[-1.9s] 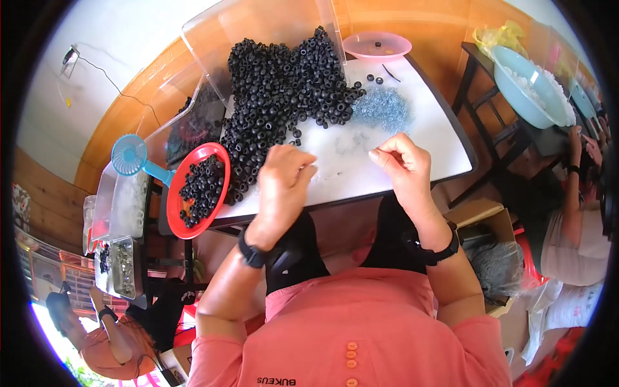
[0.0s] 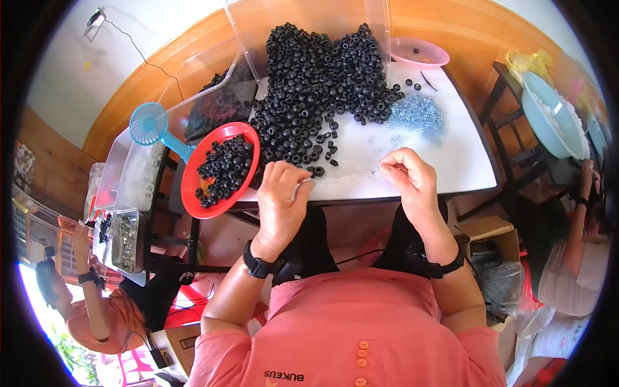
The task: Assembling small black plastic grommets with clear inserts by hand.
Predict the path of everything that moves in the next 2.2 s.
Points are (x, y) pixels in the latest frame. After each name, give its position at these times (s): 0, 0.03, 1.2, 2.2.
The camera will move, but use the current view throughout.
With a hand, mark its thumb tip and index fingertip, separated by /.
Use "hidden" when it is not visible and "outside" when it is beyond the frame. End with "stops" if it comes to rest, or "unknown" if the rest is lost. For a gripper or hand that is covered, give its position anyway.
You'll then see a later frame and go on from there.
black plastic grommet: (319, 171) (319, 171) (333, 179) (338, 196)
small clear plastic insert: (376, 171) (374, 171) (374, 172) (341, 193)
left hand: (305, 184)/(304, 178) (309, 181)/(308, 176) (328, 184)/(332, 177) (328, 192)/(337, 185)
right hand: (383, 167)/(387, 166) (383, 167)/(387, 166) (380, 171)/(387, 169) (344, 195)/(350, 193)

